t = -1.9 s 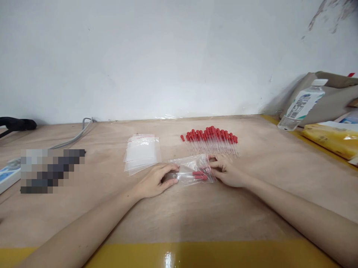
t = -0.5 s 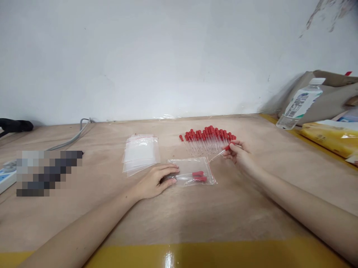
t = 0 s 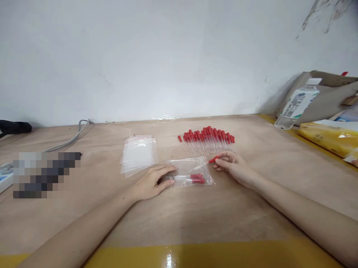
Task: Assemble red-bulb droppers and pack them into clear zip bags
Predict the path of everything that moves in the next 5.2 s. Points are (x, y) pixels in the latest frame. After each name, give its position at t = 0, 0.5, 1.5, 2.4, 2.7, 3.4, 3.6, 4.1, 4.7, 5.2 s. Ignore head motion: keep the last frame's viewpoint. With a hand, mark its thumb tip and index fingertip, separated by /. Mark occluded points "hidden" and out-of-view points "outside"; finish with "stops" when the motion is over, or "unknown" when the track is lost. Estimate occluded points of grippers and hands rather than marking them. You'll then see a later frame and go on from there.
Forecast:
red-bulb dropper: (204, 165) (186, 172) stops
red-bulb dropper: hidden hidden (196, 138) (198, 166) (192, 169) (186, 170) stops
red-bulb dropper: hidden hidden hidden hidden hidden (218, 139) (213, 138) (223, 135) (215, 155) (205, 162)
right hand: (215, 159)/(218, 158) (202, 169)/(202, 173) (193, 126)/(194, 128) (211, 163)/(213, 163) (206, 167)/(205, 167) (214, 129)/(214, 129) (207, 127)/(211, 126) (228, 117)/(231, 120) (227, 146)/(227, 148) (214, 159)/(217, 157)

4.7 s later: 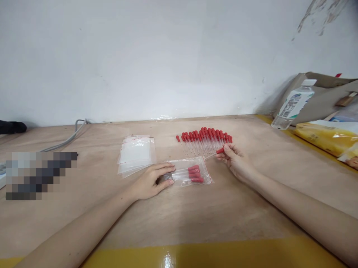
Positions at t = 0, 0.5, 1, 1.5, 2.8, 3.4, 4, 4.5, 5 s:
clear zip bag: (187, 171) (188, 172) (186, 171) (187, 172) hidden (164, 146) stops
clear zip bag: hidden hidden hidden (137, 153) (135, 151) (175, 176) (183, 176) (189, 176) (190, 175)
red-bulb dropper: (213, 155) (203, 162) (189, 165) (185, 166) hidden hidden hidden hidden hidden
red-bulb dropper: (181, 145) (181, 145) (181, 145) (181, 145) (181, 145) (181, 144) (203, 138) (217, 156) (200, 175)
left hand: (173, 182)/(178, 170) (173, 181)/(178, 168) (173, 181)/(178, 167) (174, 182)/(178, 167) (139, 157)/(139, 150) (158, 182)/(168, 173) (175, 189)/(186, 178) (180, 190)/(190, 174) (181, 190)/(190, 174)
right hand: (224, 145)/(225, 148) (212, 159)/(215, 157) (199, 165)/(198, 162) (201, 161)/(198, 162) unknown

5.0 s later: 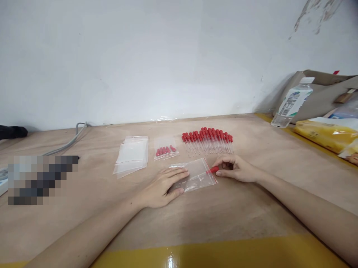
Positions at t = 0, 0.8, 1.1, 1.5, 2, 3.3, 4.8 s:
red-bulb dropper: (202, 175) (196, 180) (194, 180) (195, 183) stops
red-bulb dropper: hidden hidden hidden hidden (211, 138) (207, 174) (194, 180)
left hand: (183, 190)/(191, 174) (182, 189)/(189, 179) (183, 191)/(189, 178) (182, 190)/(189, 177) (180, 185)/(189, 181) (181, 186)/(190, 174) (181, 186)/(190, 177)
right hand: (217, 173)/(214, 170) (215, 176)/(211, 180) (212, 168)/(221, 177) (212, 168)/(209, 162) (204, 129)/(204, 126) (220, 171)/(218, 170) (213, 134)/(212, 134)

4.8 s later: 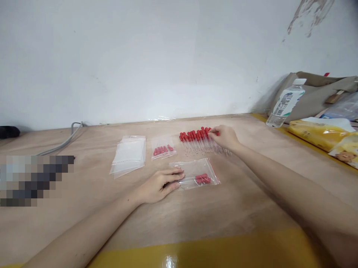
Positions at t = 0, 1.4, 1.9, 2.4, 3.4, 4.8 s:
red-bulb dropper: (213, 140) (214, 159) (198, 173) (191, 175) stops
red-bulb dropper: hidden hidden hidden hidden (221, 137) (198, 170)
right hand: (210, 133)/(209, 134) (224, 150)/(225, 153) (208, 171)/(207, 171) (211, 157)/(210, 159) (225, 121)/(228, 124) (210, 168)/(210, 165)

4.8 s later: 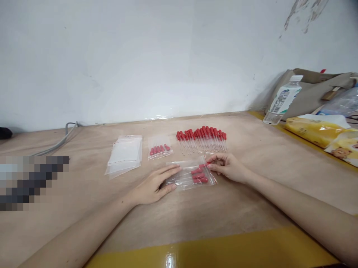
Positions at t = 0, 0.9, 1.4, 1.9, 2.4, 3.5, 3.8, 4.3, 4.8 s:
red-bulb dropper: (194, 170) (185, 172) stops
red-bulb dropper: hidden hidden (220, 154) (221, 155) (210, 160) (191, 168) (190, 168) (188, 167) (183, 168)
right hand: (206, 167)/(207, 164) (206, 161)/(205, 164) (227, 155)/(231, 154) (233, 143)/(232, 143) (221, 152)/(221, 152) (204, 163)/(204, 162) (202, 166)/(203, 162) (201, 164)/(196, 163) (202, 164)/(199, 166)

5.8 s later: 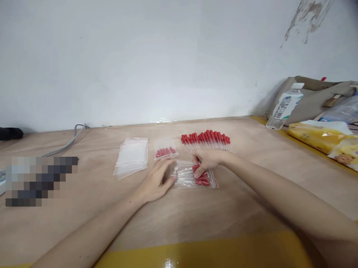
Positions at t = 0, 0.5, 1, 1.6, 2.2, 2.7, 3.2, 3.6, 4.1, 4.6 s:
clear zip bag: (193, 174) (172, 142) (166, 144) (160, 146) stops
clear zip bag: (133, 153) (134, 153) (133, 155) (192, 182) (185, 187) (181, 187) (180, 183) (183, 179) (187, 175) (192, 174)
red-bulb dropper: hidden hidden hidden (203, 144) (201, 140) (222, 150) (212, 165) (194, 181) (196, 176) (191, 179)
left hand: (172, 175)/(175, 161) (142, 156)/(133, 150) (132, 155)/(133, 153) (177, 188)/(190, 180) (171, 175)/(182, 174) (175, 181)/(191, 175) (190, 190)/(190, 171) unknown
right hand: (197, 182)/(198, 166) (173, 144)/(178, 140) unknown

